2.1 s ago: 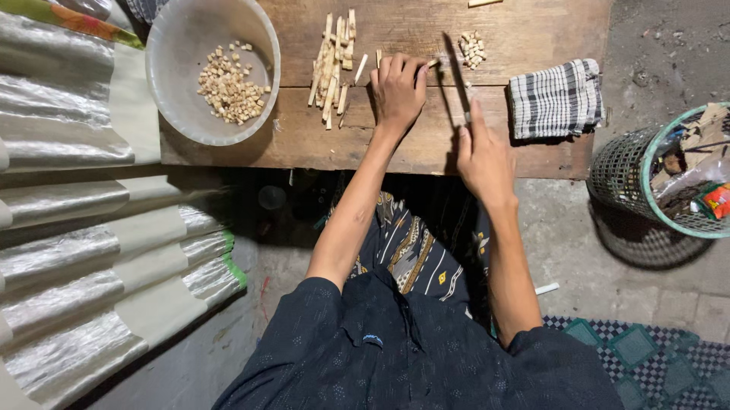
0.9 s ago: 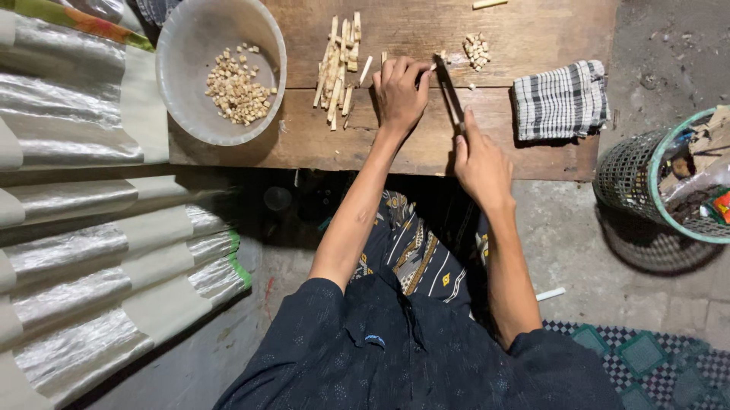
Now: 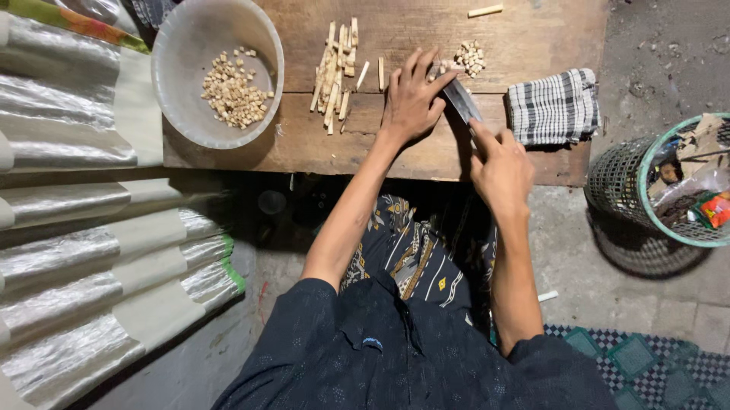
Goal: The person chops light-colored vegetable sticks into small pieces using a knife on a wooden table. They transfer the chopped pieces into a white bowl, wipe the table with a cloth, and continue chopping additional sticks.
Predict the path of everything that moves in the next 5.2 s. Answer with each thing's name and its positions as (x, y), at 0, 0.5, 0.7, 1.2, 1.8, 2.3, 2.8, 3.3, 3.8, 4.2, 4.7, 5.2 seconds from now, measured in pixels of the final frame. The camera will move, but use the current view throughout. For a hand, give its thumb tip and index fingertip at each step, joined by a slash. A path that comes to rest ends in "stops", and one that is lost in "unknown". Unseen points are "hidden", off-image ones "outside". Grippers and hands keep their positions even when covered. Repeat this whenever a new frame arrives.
kitchen knife: (464, 106) (434, 111) (458, 94) (447, 101) (454, 103) (462, 101) (465, 99) (449, 102) (448, 104) (461, 103) (460, 99) (455, 101)
pale vegetable stick: (381, 73) (391, 67) (422, 68) (427, 73) (434, 75) (435, 78) (436, 74) (432, 76) (431, 76) (433, 76) (431, 74) (426, 77)
left hand: (435, 99)/(452, 73) (395, 76)/(391, 57) (415, 76)/(421, 60) (423, 80)/(422, 69) (426, 81)/(425, 72) (426, 82)/(424, 74) (428, 80)/(425, 73) (427, 82)/(425, 73) (427, 82)/(426, 74) (426, 82)/(424, 67) (425, 81)/(420, 76) (423, 83)/(418, 78)
right hand: (473, 157)/(473, 119) (444, 147)/(451, 116) (457, 138)/(470, 108) (452, 147)/(464, 111) (459, 151)/(472, 117) (463, 152)/(477, 114) (465, 151)/(479, 114) (454, 153)/(465, 115) (453, 152)/(465, 116) (462, 151)/(478, 115) (458, 147)/(475, 109) (457, 152)/(471, 114)

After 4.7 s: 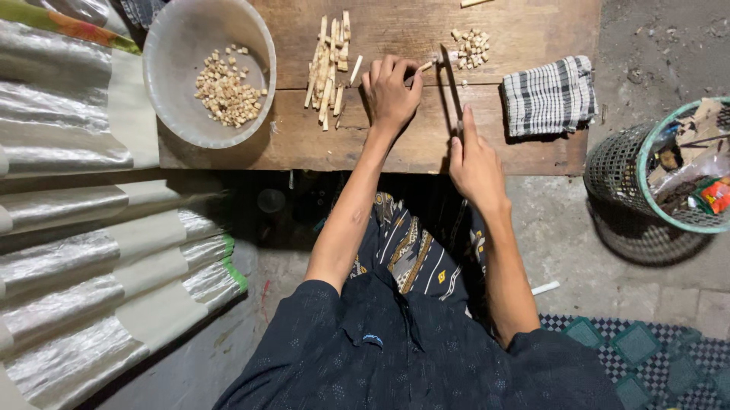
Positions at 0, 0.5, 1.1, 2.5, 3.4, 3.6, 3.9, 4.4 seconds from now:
kitchen knife: (454, 91) (449, 94) (437, 99) (438, 95) (454, 103) (472, 110) (441, 99) (471, 87)
whitish vegetable stick: (356, 69) (356, 69) (356, 69) (356, 69) (356, 69) (356, 69) (356, 69) (378, 70)
left hand: (419, 74)/(413, 69) (417, 76)/(411, 72) (416, 75)/(412, 71) (415, 73)/(411, 70) (424, 91)/(438, 70) (422, 89)/(433, 57) (409, 73)/(408, 37) (385, 72)/(370, 42)
right hand: (454, 140)/(470, 101) (453, 145)/(466, 107) (445, 149)/(455, 110) (443, 145)/(456, 104) (467, 153)/(467, 118) (482, 155)/(486, 121) (449, 140)/(453, 112) (464, 129)/(479, 103)

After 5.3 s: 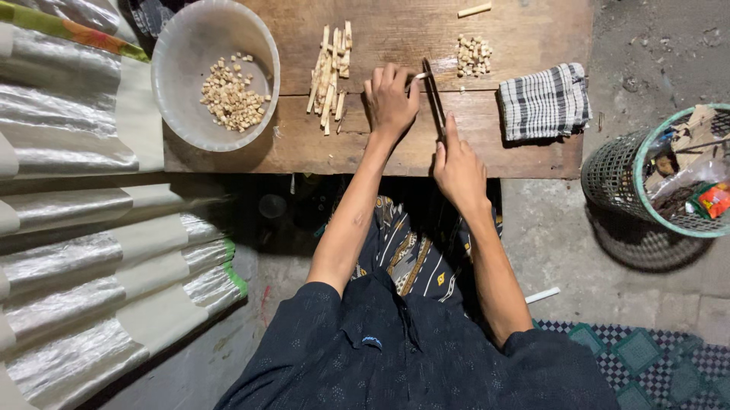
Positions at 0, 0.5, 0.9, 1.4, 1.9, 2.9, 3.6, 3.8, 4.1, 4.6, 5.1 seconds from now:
kitchen knife: (436, 102) (446, 88) (438, 94) (460, 92) (443, 98) (452, 96) (445, 89) (451, 85) (440, 95) (436, 100) (447, 99)
whitish vegetable stick: (420, 76) (425, 71) (422, 68) (430, 75) (428, 73) (437, 76) (430, 78) (428, 76) (428, 72) (421, 76) (422, 75)
right hand: (440, 146)/(453, 111) (445, 134)/(460, 99) (444, 145)/(455, 107) (457, 137)/(474, 101) (445, 144)/(459, 108) (449, 142)/(465, 107) (450, 131)/(457, 93) (452, 133)/(464, 93) (446, 140)/(457, 102) (443, 147)/(452, 109) (450, 145)/(462, 108)

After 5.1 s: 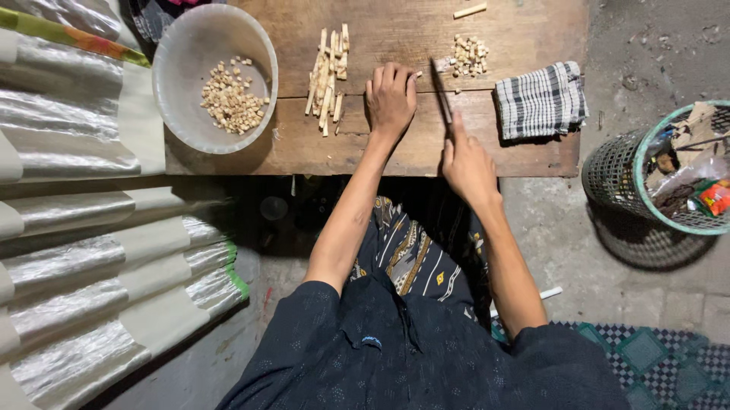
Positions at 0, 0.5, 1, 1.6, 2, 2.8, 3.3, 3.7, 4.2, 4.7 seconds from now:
kitchen knife: (443, 98) (429, 106) (426, 94) (454, 111) (420, 115) (438, 93) (465, 85) (451, 94) (455, 86) (452, 86)
pale vegetable stick: hidden hidden hidden hidden hidden (366, 51) (433, 69) stops
left hand: (413, 77)/(410, 72) (411, 77)/(408, 72) (412, 80)/(409, 75) (419, 96)/(435, 72) (357, 70)/(332, 47) (362, 59)/(359, 54) (423, 74)/(420, 66) (423, 74)/(420, 67) (424, 77)/(423, 69) (423, 74)/(417, 69)
right hand: (447, 143)/(457, 107) (437, 142)/(446, 104) (432, 139)/(443, 101) (471, 160)/(467, 125) (434, 145)/(436, 116) (446, 131)/(449, 104) (462, 132)/(478, 98) (456, 140)/(467, 101) stops

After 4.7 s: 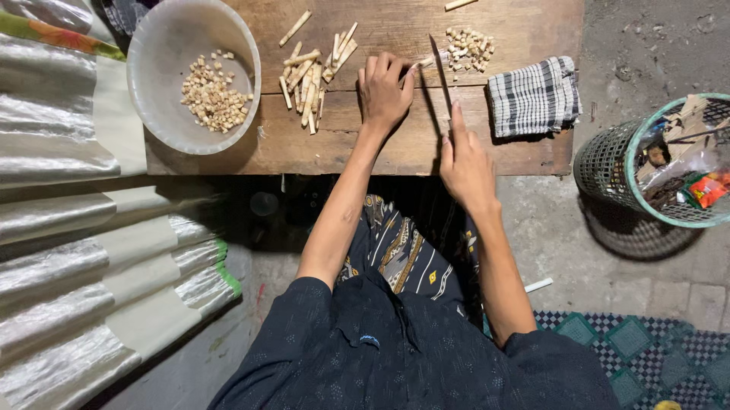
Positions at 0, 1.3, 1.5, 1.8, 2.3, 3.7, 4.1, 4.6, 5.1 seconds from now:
kitchen knife: (444, 84) (445, 95) (442, 89) (430, 102) (428, 104) (432, 89) (479, 97) (475, 98) (451, 78)
pale vegetable stick: (425, 63) (415, 66) (414, 67) (411, 67) (409, 69) hidden hidden hidden hidden
left hand: (413, 71)/(407, 66) (410, 72)/(407, 65) (410, 72)/(406, 66) (411, 71)/(404, 68) (407, 69)/(403, 68) (412, 81)/(427, 64) (453, 111)/(447, 86) (443, 53)/(448, 29) (348, 59)/(333, 39)
right hand: (447, 145)/(459, 106) (444, 147)/(457, 107) (443, 147)/(454, 107) (436, 152)/(445, 112) (435, 151)/(446, 113) (447, 144)/(439, 107) (480, 148)/(487, 118) (476, 147)/(485, 116) (452, 123)/(465, 87)

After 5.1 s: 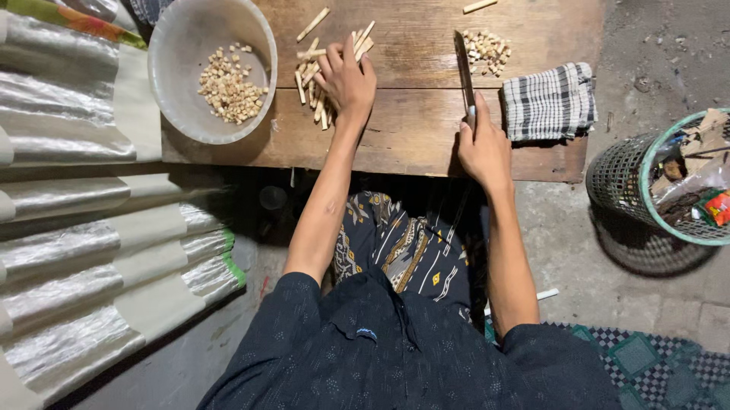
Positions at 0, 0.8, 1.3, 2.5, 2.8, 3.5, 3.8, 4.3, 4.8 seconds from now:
kitchen knife: (465, 80) (473, 80) (461, 98) (470, 93) (450, 106) (461, 99) (444, 105) stops
pale vegetable stick: (355, 41) (444, 68) (437, 66) (435, 69) (431, 72) (427, 72) (424, 74) stops
left hand: (363, 57)/(350, 37) (427, 79)/(425, 71) (424, 77)/(422, 67) (423, 78)/(424, 70) (423, 78)/(421, 70) stops
right hand: (464, 125)/(479, 89) (467, 130)/(486, 92) (463, 146)/(476, 107) (465, 147)/(483, 108) (454, 155)/(467, 116) (458, 150)/(474, 110) (448, 152)/(461, 111) stops

